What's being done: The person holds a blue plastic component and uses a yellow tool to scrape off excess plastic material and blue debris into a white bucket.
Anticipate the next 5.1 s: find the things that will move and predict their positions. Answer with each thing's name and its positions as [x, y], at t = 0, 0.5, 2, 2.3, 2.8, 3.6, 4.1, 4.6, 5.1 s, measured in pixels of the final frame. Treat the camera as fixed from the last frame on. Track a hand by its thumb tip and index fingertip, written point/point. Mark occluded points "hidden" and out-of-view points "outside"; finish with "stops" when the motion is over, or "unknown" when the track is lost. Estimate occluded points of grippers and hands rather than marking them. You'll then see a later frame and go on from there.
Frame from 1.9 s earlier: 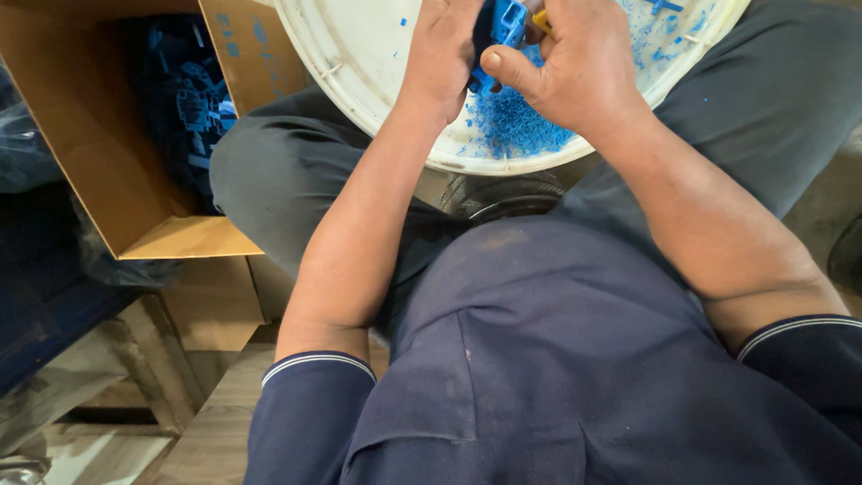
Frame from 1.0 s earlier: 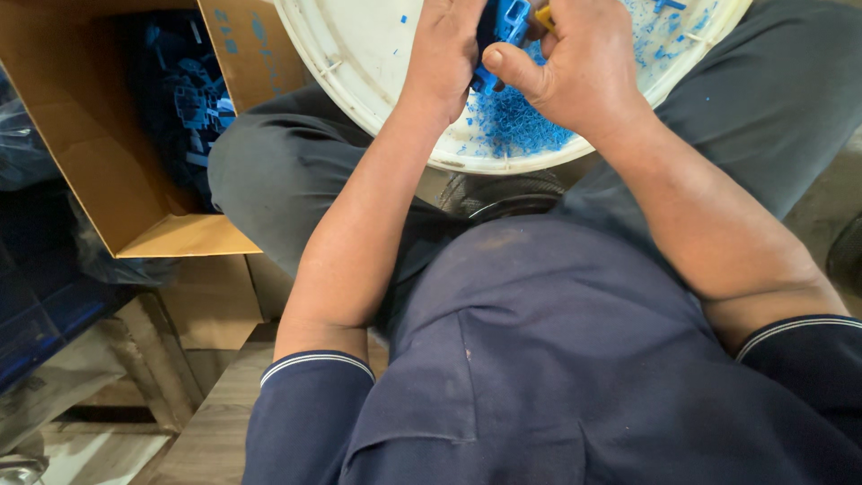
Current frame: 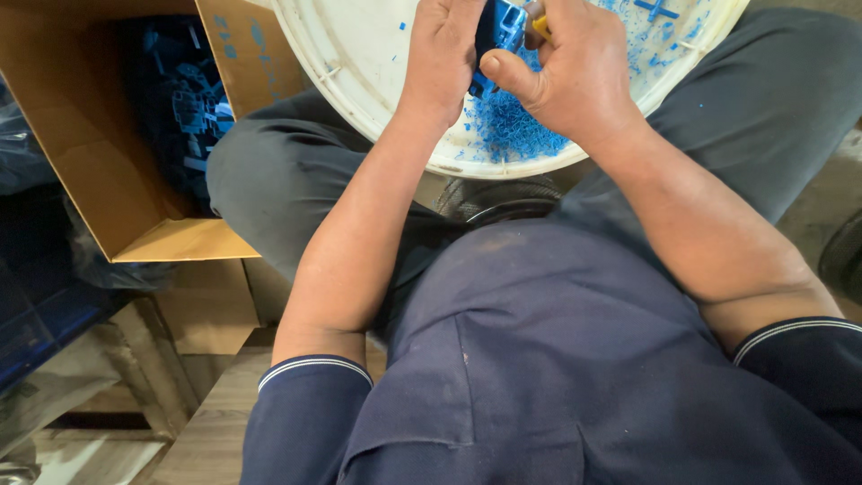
blue plastic component: [500, 35] [499, 35] [490, 34] [490, 30] [494, 26] [495, 25] [493, 23] [502, 15] [500, 17]
yellow scraping tool: [540, 24] [539, 25] [524, 41] [544, 19] [527, 22] [523, 26] [534, 20] [533, 20] [531, 27]
left hand: outside/[488, 25] outside/[490, 21] outside/[462, 11] outside/[460, 8] outside/[467, 12] outside/[472, 15] outside/[474, 3] outside/[490, 9] outside/[489, 15]
right hand: [488, 73]/[539, 35] [487, 71]/[539, 35] [492, 54]/[531, 65] [498, 58]/[538, 43] [488, 56]/[520, 24] [490, 58]/[523, 33] [496, 56]/[532, 42] [496, 50]/[529, 34] [491, 47]/[529, 38]

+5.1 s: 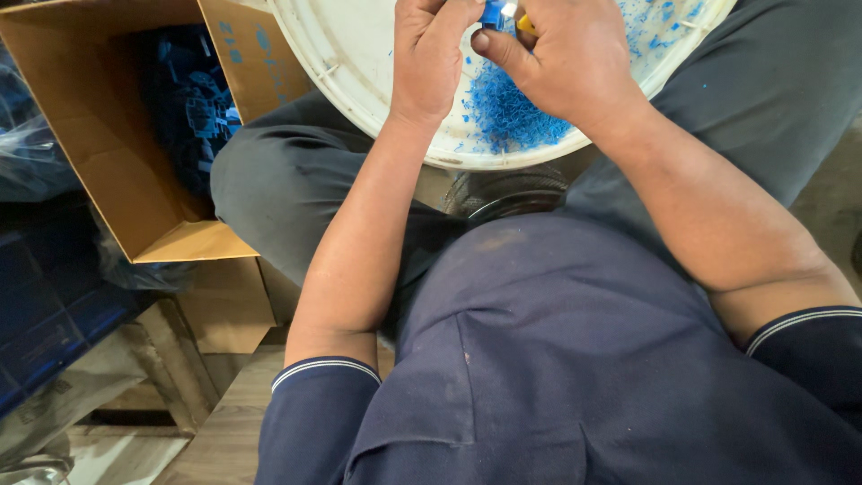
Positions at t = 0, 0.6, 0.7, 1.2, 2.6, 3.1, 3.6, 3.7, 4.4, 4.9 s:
blue plastic component: [492, 15] [492, 9] [488, 12] [481, 31] stops
yellow scraping tool: [524, 23] [526, 28] [525, 24] [520, 10] [509, 28] [510, 19] [504, 23] [504, 23] [507, 25] [502, 47]
left hand: outside/[479, 14] outside/[481, 12] outside/[481, 8] outside/[476, 2] outside/[468, 24] outside/[465, 14] outside/[464, 18] outside/[463, 19] outside/[463, 20] outside/[455, 19]
right hand: [484, 45]/[523, 34] [489, 40]/[525, 42] [488, 42]/[527, 40] [477, 83]/[519, 24] [468, 87]/[506, 29] [466, 81]/[506, 25] [464, 85]/[501, 34] [469, 91]/[512, 37] [468, 88]/[502, 32] [467, 90]/[509, 49]

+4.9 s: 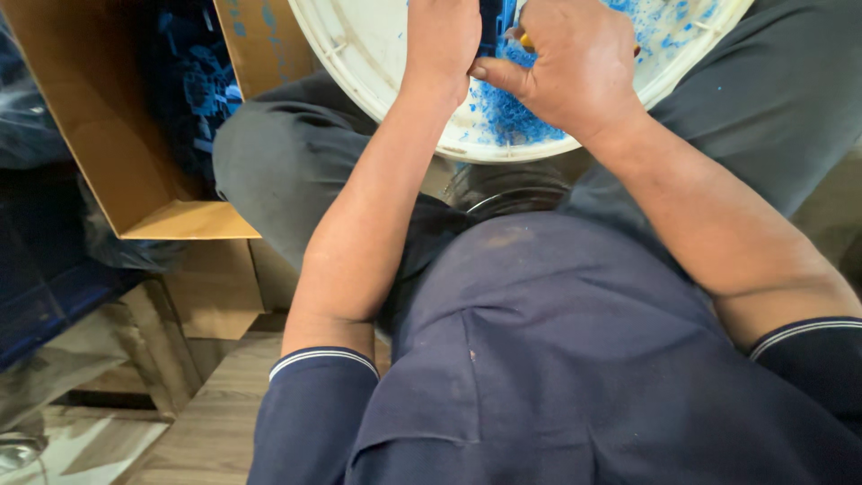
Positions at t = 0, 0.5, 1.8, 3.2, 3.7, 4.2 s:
blue plastic component: [496, 26] outside outside [491, 22] [491, 19] [490, 15]
yellow scraping tool: [524, 39] [549, 17] [540, 19] hidden [525, 26] [522, 9]
left hand: outside/[473, 9] outside outside outside unknown
right hand: [485, 81]/[530, 43] [501, 42]/[545, 36] [502, 28]/[555, 44] outside/[521, 0] [485, 52]/[515, 22] [480, 53]/[511, 12]

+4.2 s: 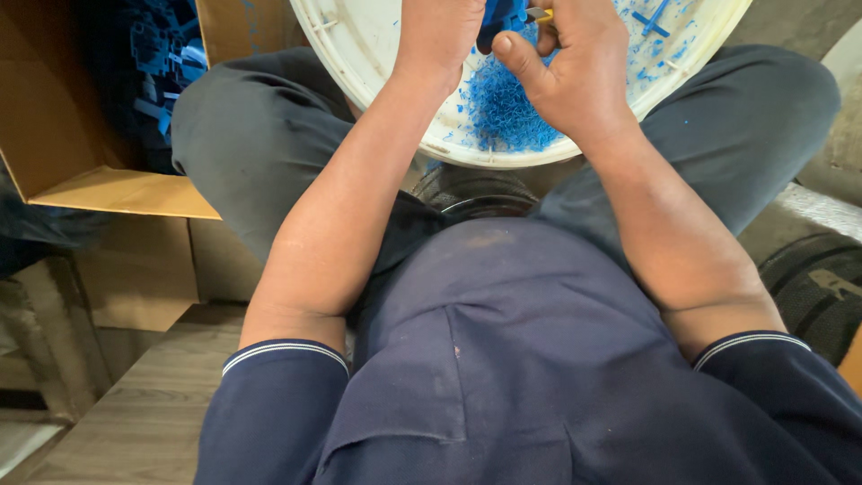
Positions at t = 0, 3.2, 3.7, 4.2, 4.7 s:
blue plastic component: [504, 18] [505, 32] [504, 35] [509, 36] [498, 36]
yellow scraping tool: [544, 15] [534, 24] [533, 46] [536, 39] [514, 51]
left hand: outside outside/[483, 5] outside/[495, 4] outside/[504, 1] outside/[498, 11]
right hand: [499, 50]/[529, 17] [498, 65]/[526, 24] [497, 78]/[533, 53] [478, 81]/[532, 41] [468, 81]/[517, 63]

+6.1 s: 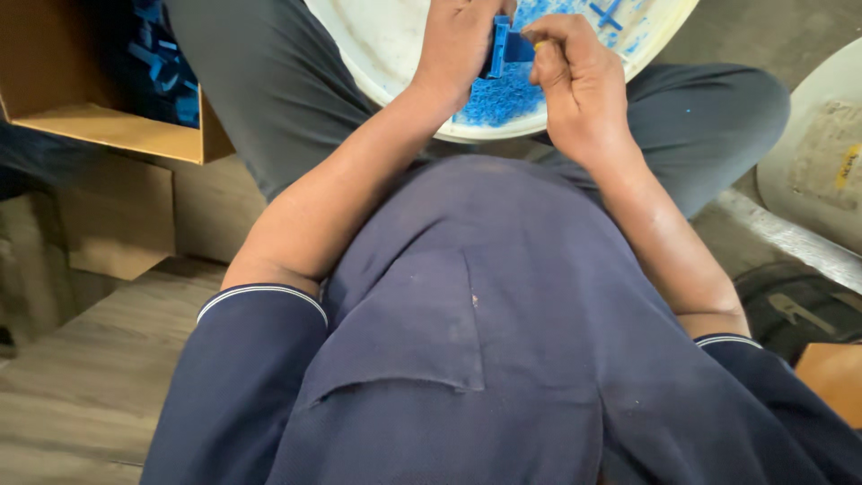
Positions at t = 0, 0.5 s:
left hand: outside/[498, 25] outside/[499, 5]
right hand: [542, 45]/[534, 35] [477, 95]/[521, 31]

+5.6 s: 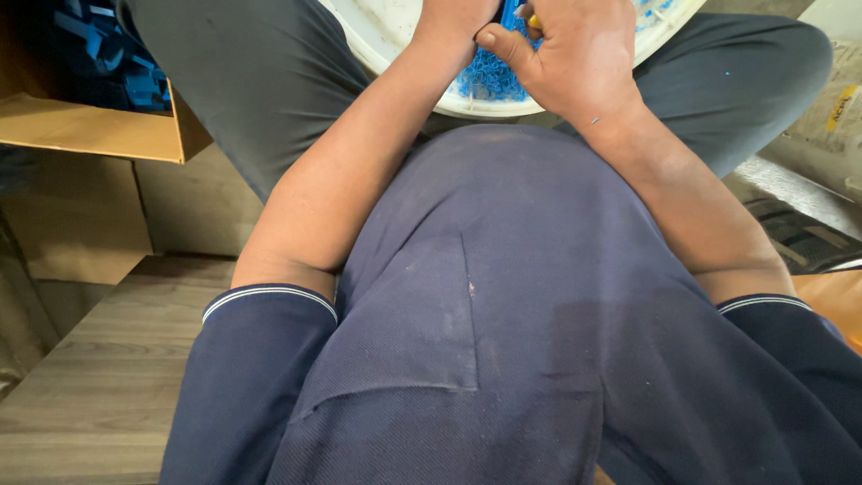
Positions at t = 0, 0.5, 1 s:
blue plastic component: [512, 13] [514, 9] outside
yellow scraping tool: [533, 20] [535, 31] outside
right hand: [492, 46]/[532, 27] [495, 40]/[538, 39] [533, 6]/outside

